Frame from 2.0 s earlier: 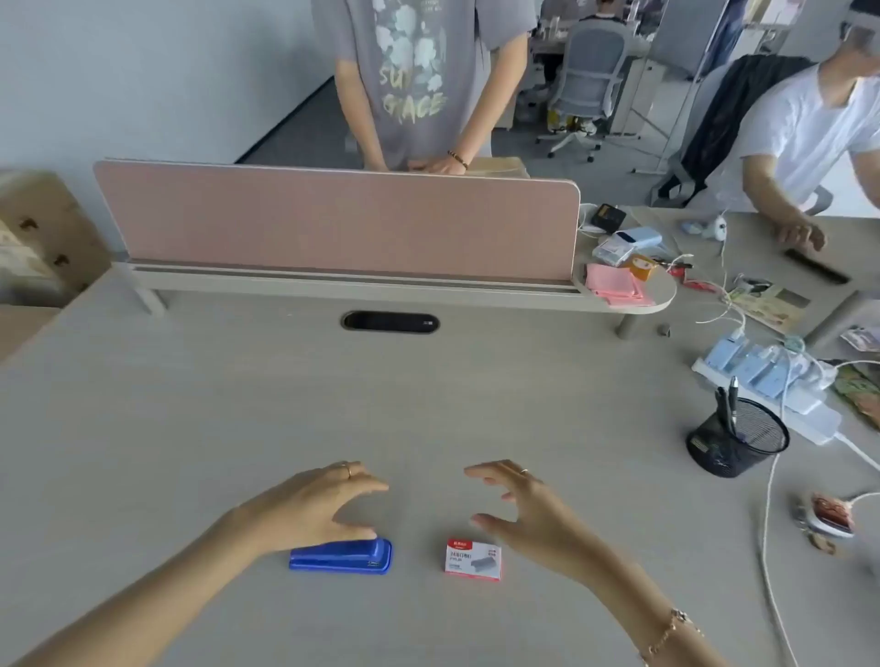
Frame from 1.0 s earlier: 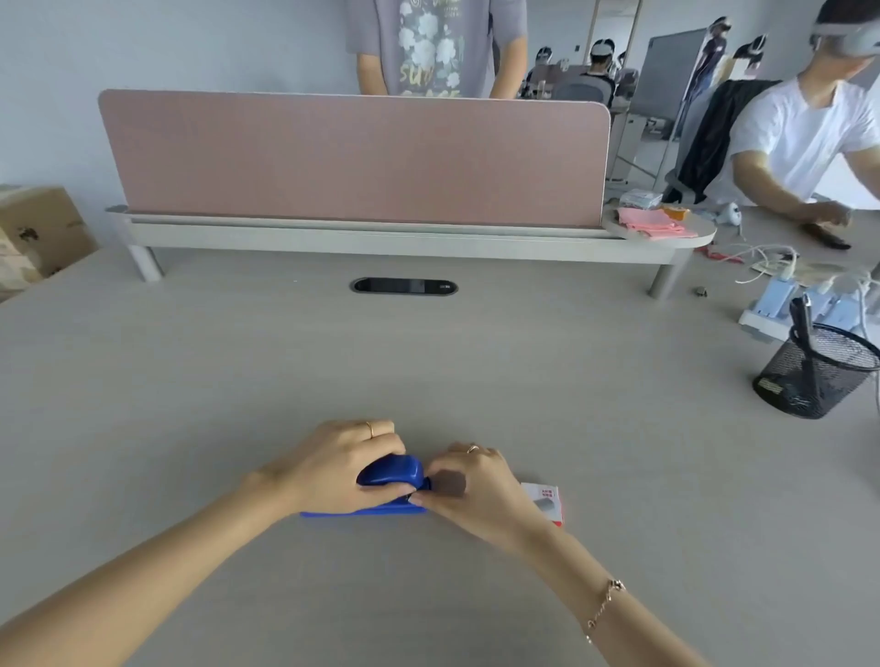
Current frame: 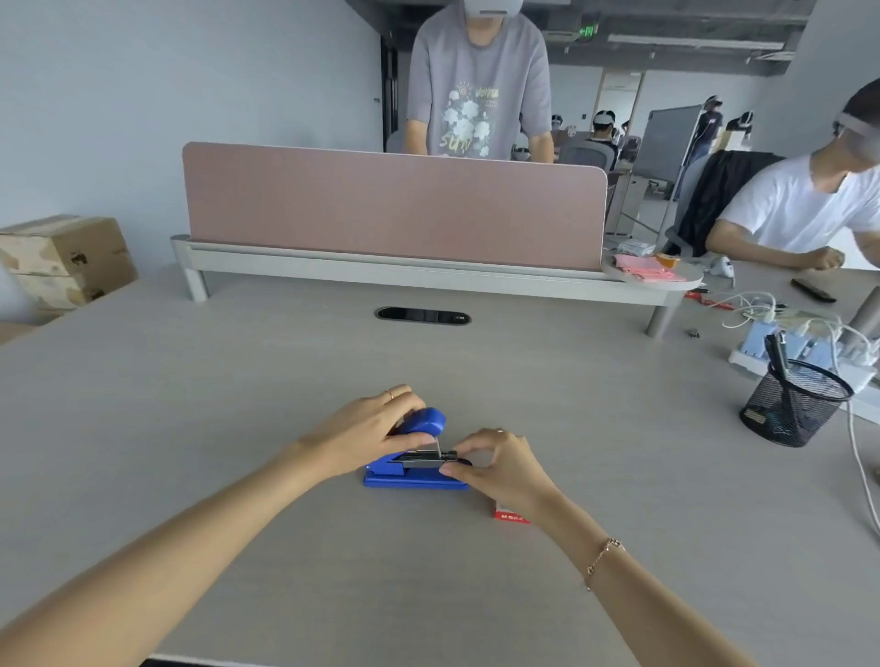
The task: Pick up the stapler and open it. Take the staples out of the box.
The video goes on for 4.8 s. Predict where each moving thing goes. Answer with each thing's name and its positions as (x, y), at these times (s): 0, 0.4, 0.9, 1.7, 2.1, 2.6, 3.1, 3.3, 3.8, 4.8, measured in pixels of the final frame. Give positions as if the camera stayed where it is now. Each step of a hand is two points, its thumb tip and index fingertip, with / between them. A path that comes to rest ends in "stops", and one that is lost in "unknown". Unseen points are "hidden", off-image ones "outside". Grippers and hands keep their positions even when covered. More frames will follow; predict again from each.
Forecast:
blue stapler: (413, 461) (388, 479) (355, 509) (360, 525) stops
left hand: (432, 434)/(418, 415) (379, 425)/(373, 412) (298, 434)/(297, 421) (371, 478)/(373, 430) (493, 507)/(488, 459) (509, 511)/(499, 486) (507, 518)/(495, 494) (498, 518)/(484, 492) (478, 517)/(468, 503) (485, 511)/(481, 487)
right hand: (439, 463)/(445, 458) (437, 472)/(442, 461) (428, 484)/(434, 479) (482, 502)/(487, 490) (538, 522)/(540, 479) (551, 519)/(541, 492) (547, 517)/(542, 491) (551, 515)/(544, 487) (553, 519)/(547, 493) (555, 523)/(549, 495)

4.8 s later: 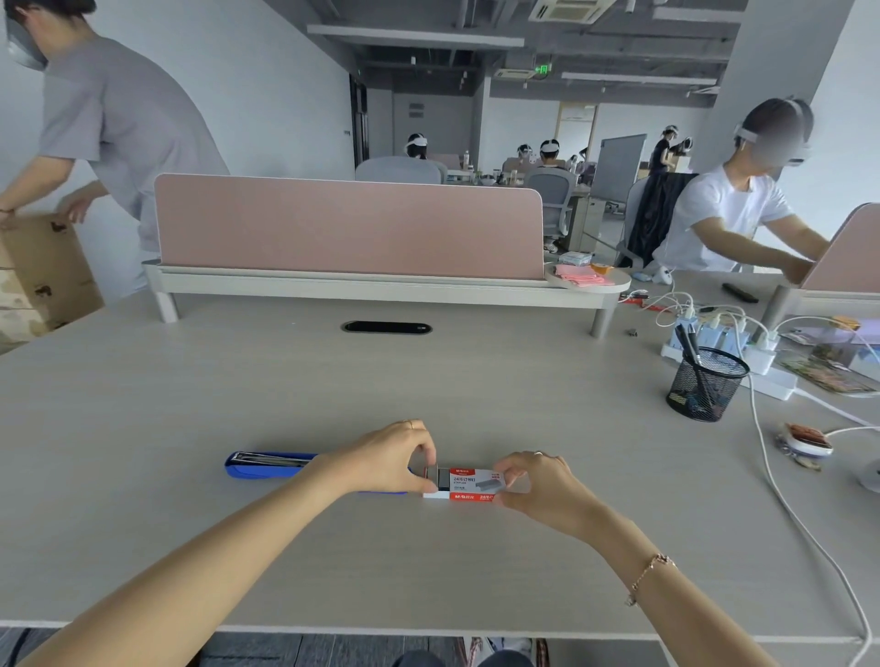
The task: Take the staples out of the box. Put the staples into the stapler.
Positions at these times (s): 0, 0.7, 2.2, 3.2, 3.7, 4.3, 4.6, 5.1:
blue stapler: (303, 465) (303, 465) (303, 465) (314, 471) (294, 469) (300, 468) (308, 465) (330, 463)
red and white staple box: (467, 484) (462, 486) (409, 465) stops
silver strip of staples: hidden (429, 460) (377, 457) hidden hidden hidden hidden hidden
left hand: (436, 487)/(432, 467) (425, 440)/(420, 446) (376, 460)/(374, 457) (330, 474)/(332, 458) (265, 480)/(267, 466) (299, 437)/(307, 405) (338, 438)/(341, 418) (378, 468)/(384, 447)
right hand: (497, 492)/(492, 470) (481, 486)/(492, 451) (387, 454)/(388, 449) (393, 480)/(398, 466) (390, 486)/(397, 468) (391, 484)/(401, 465) (391, 486)/(398, 468) (393, 488)/(406, 479)

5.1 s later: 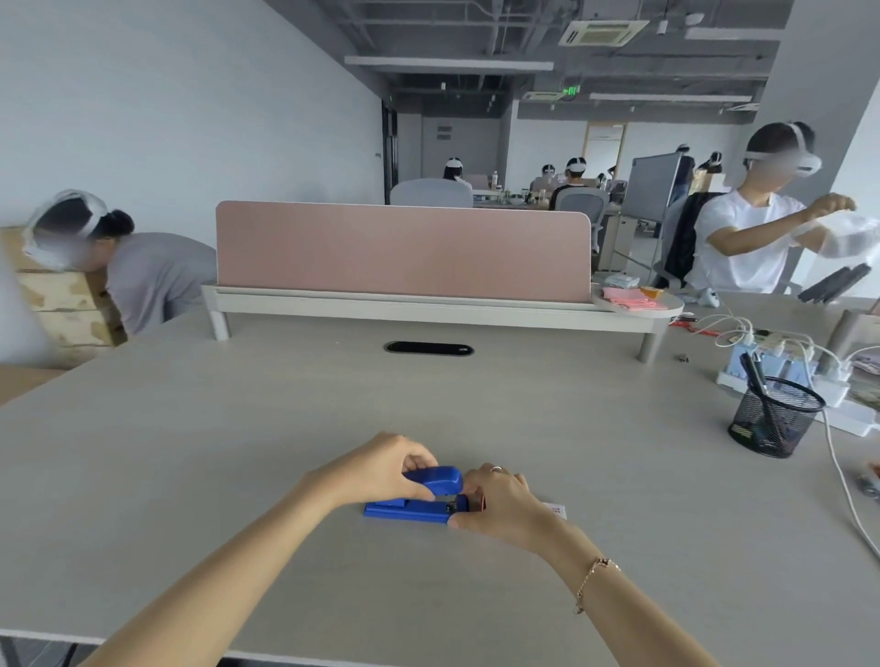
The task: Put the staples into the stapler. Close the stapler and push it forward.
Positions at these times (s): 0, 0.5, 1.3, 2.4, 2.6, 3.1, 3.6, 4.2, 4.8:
blue stapler: (418, 498) (420, 495) (423, 499) (419, 496) (417, 495) (437, 455) (458, 373) (460, 346) (457, 347)
left hand: (436, 496)/(441, 474) (425, 496)/(431, 476) (427, 504)/(434, 485) (400, 502)/(410, 487) (402, 502)/(413, 486) (421, 463)/(430, 452) (446, 380)/(453, 372) (451, 349)/(454, 346) (449, 352)/(451, 348)
right hand: (451, 518)/(466, 510) (445, 488)/(454, 480) (453, 487)/(453, 486) (444, 521)/(452, 512) (444, 519)/(452, 510) (463, 471)/(471, 461) (481, 384)/(485, 376) (478, 356)/(479, 350) (477, 358)/(480, 357)

